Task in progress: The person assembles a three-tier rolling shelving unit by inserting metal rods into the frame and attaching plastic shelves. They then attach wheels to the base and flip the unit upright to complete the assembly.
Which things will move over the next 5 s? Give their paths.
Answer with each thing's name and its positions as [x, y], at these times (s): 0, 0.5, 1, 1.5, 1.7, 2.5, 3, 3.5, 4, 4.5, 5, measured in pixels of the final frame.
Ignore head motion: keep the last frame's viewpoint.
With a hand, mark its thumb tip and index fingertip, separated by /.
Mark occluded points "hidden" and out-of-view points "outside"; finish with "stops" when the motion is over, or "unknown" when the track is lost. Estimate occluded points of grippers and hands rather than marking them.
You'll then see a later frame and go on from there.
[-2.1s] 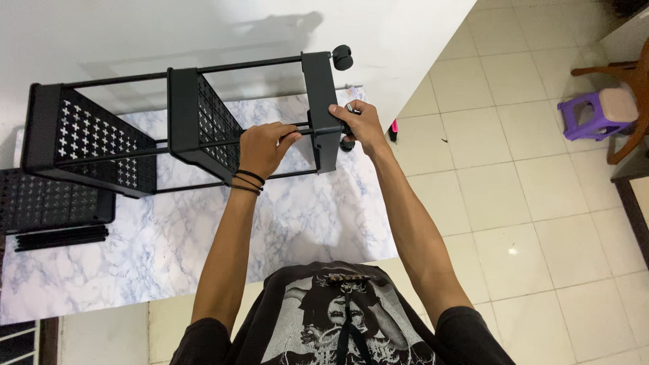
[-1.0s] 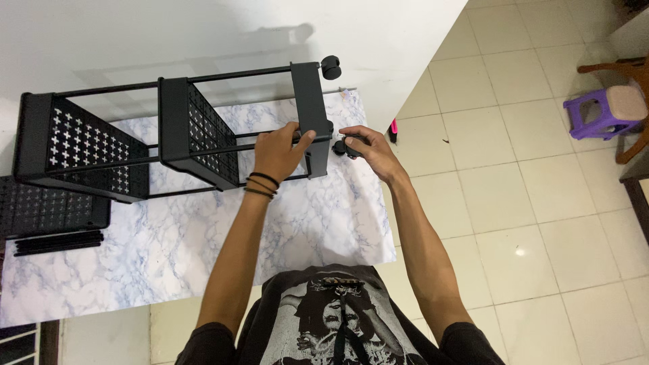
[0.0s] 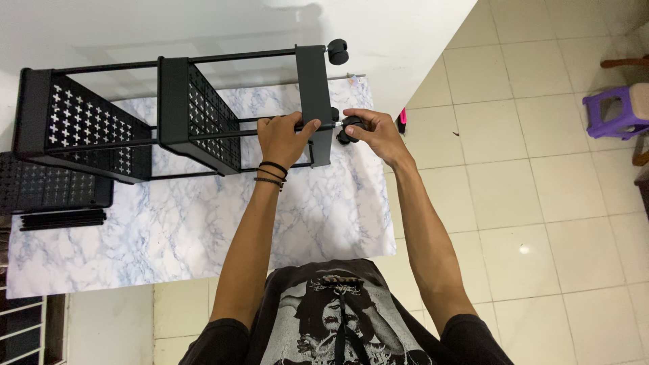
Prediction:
left hand: [321, 122]/[305, 132] [322, 124]/[307, 133] [324, 125]/[306, 137] [324, 125]/[313, 131] [326, 126]/[309, 135] [326, 125]/[313, 134] [327, 126]/[312, 134] [327, 125]/[313, 132] [329, 121]/[311, 132] [326, 122]/[314, 129] [290, 147]/[269, 126]
right hand: [346, 131]/[345, 114] [346, 132]/[343, 115] [345, 134]/[343, 117] [346, 133]/[343, 117] [346, 133]/[343, 117] [344, 133]/[342, 113] [355, 122]/[345, 118] [361, 121]/[349, 130] [358, 120]/[348, 128] [355, 121]/[345, 127] [369, 128]/[349, 124]

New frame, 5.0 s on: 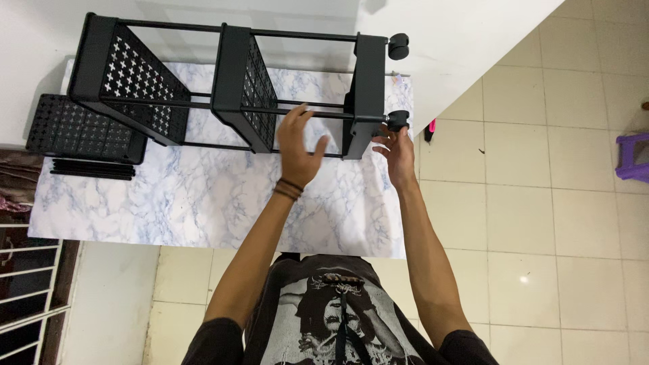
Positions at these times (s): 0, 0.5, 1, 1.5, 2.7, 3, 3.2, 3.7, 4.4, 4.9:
black three-tier shelving unit: [237, 91] [259, 99] [264, 99] [262, 106] [249, 129] [252, 131] [253, 135] [254, 137] [238, 134] [239, 123]
black caster wheel: [398, 120] [389, 67] stops
left hand: [326, 137]/[309, 113] [273, 147]/[244, 131] [272, 139]/[271, 134] [267, 128]/[269, 124] [254, 107]/[252, 112] [255, 110]/[249, 108] [257, 113]/[248, 109] [258, 114]/[245, 109] [327, 154]/[314, 138] [343, 169]/[328, 155]
right hand: [406, 129]/[385, 123] [374, 151]/[389, 129] [374, 143]/[387, 131] [377, 132]/[391, 123] [357, 115]/[373, 119] [353, 116]/[369, 127] [351, 120]/[368, 129] [351, 120]/[370, 127] [355, 133]/[352, 136] [368, 141]/[368, 139]

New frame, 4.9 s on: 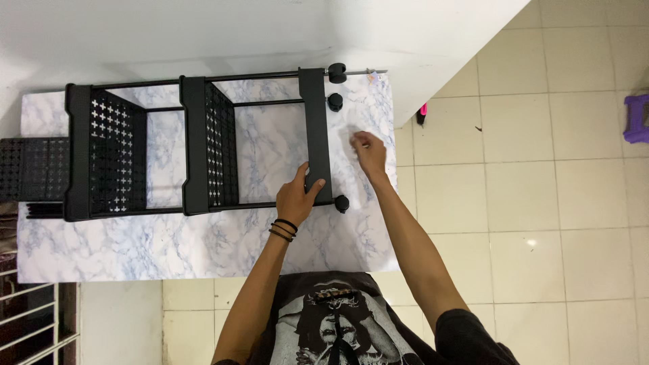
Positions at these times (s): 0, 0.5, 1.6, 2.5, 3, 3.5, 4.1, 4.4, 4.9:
black three-tier shelving unit: [205, 145] [209, 140] [218, 146] [220, 140] [219, 141] [220, 140] [216, 146] [213, 167] [213, 167]
black caster wheel: [360, 141] [361, 148] [356, 194] [356, 192] [357, 193] [359, 192] [356, 196] [348, 199] [331, 235]
left hand: [323, 181]/[307, 164] [325, 178]/[309, 160] [330, 169]/[312, 153] [332, 164]/[312, 150] [333, 165]/[313, 151] [335, 163]/[314, 150] [329, 163]/[312, 149] [288, 196]/[277, 179] [222, 260]/[214, 248]
right hand: [352, 140]/[353, 136] [358, 157]/[364, 139] [342, 202]/[352, 179] [342, 199]/[353, 178] [342, 198]/[355, 178] [343, 196]/[355, 177] [341, 199]/[353, 177] [341, 199]/[354, 175] [348, 224]/[373, 208]

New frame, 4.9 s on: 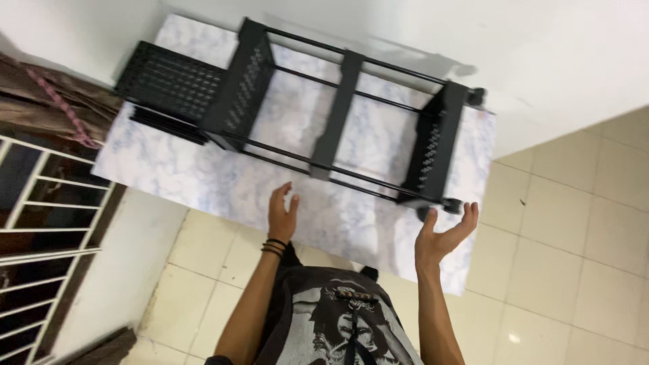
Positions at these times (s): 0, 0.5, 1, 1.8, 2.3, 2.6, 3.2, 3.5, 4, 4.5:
black three-tier shelving unit: [338, 116] [338, 116] [325, 114] [350, 123] [355, 116] [355, 116] [332, 108] [337, 112] [346, 122] [351, 125]
black metal rod: hidden hidden hidden hidden hidden [156, 110] [154, 117] [152, 123] [170, 128] [180, 136]
left hand: [297, 194]/[291, 182] [213, 150]/[202, 139] [220, 124]/[210, 113] [246, 136]/[231, 122] [240, 146]/[238, 134] [197, 140]/[202, 133] [187, 134]/[191, 130] [184, 135]/[190, 131] [208, 147]/[214, 141] [215, 155]/[223, 149]
right hand: [433, 210]/[468, 204] [318, 167]/[344, 154] [314, 165]/[327, 172] [345, 178]/[358, 185] [346, 163]/[369, 156] [265, 141]/[281, 126] [232, 127]/[250, 120] [239, 130]/[254, 121] [244, 140]/[262, 126] [247, 147]/[266, 134]

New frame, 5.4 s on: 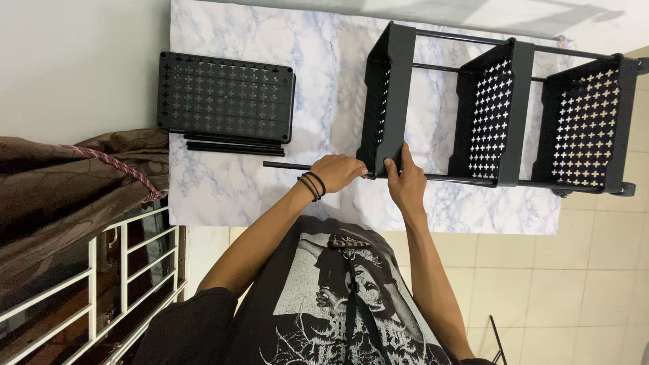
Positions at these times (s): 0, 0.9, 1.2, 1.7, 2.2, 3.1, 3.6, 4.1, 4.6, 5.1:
black three-tier shelving unit: [499, 114] [490, 112] [490, 112] [487, 112] [495, 108] [512, 88] [509, 79] stops
black metal rod: [316, 169] [337, 159] stops
black metal rod: [235, 150] [235, 150] [234, 150] [230, 166] [201, 179] [345, 23] [353, 18] [356, 4] stops
left hand: [365, 170]/[360, 177] [248, 165]/[248, 157] [261, 164]/[262, 152] [256, 170]/[260, 164] [214, 150]/[218, 146] [381, 15]/[382, 13] [390, 17]/[392, 15] [395, 12]/[400, 5] [405, 10]/[399, 16] outside
right hand: [387, 160]/[402, 138] [388, 156]/[404, 141] [390, 154]/[405, 141] [392, 150]/[405, 140] [390, 146]/[407, 134] [406, 55]/[438, 30] [408, 52]/[438, 26] [406, 53]/[438, 24] [404, 55]/[439, 26] [400, 57]/[436, 25]

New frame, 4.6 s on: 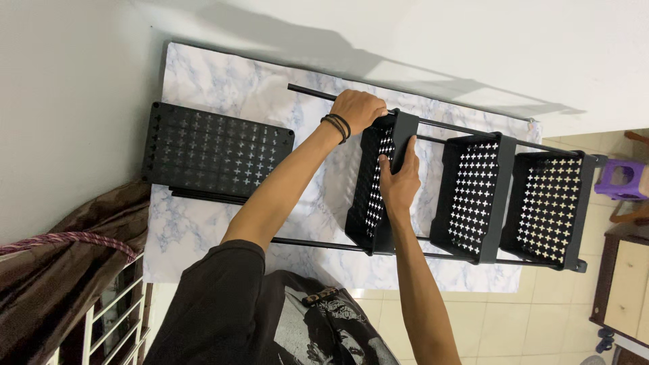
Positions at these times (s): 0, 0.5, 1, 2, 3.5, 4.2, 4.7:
black three-tier shelving unit: [477, 196] [473, 198] [472, 204] [466, 229] [487, 229] [507, 251] [512, 239]
black metal rod: [341, 100] [337, 100] [330, 118] stops
black metal rod: [218, 200] [218, 200] [218, 200] [218, 200] [260, 225] [279, 224] [300, 227]
left hand: [385, 111]/[379, 113] [390, 105]/[383, 95] [221, 170]/[222, 162] [232, 220]/[234, 211] [282, 241]/[283, 232] [302, 244]/[305, 238] [325, 247]/[321, 243]
right hand: [381, 157]/[416, 136] [377, 158]/[413, 135] [375, 152]/[409, 135] [381, 235]/[404, 221] [368, 257]/[398, 231] [386, 261]/[417, 217] [394, 226]/[419, 181]

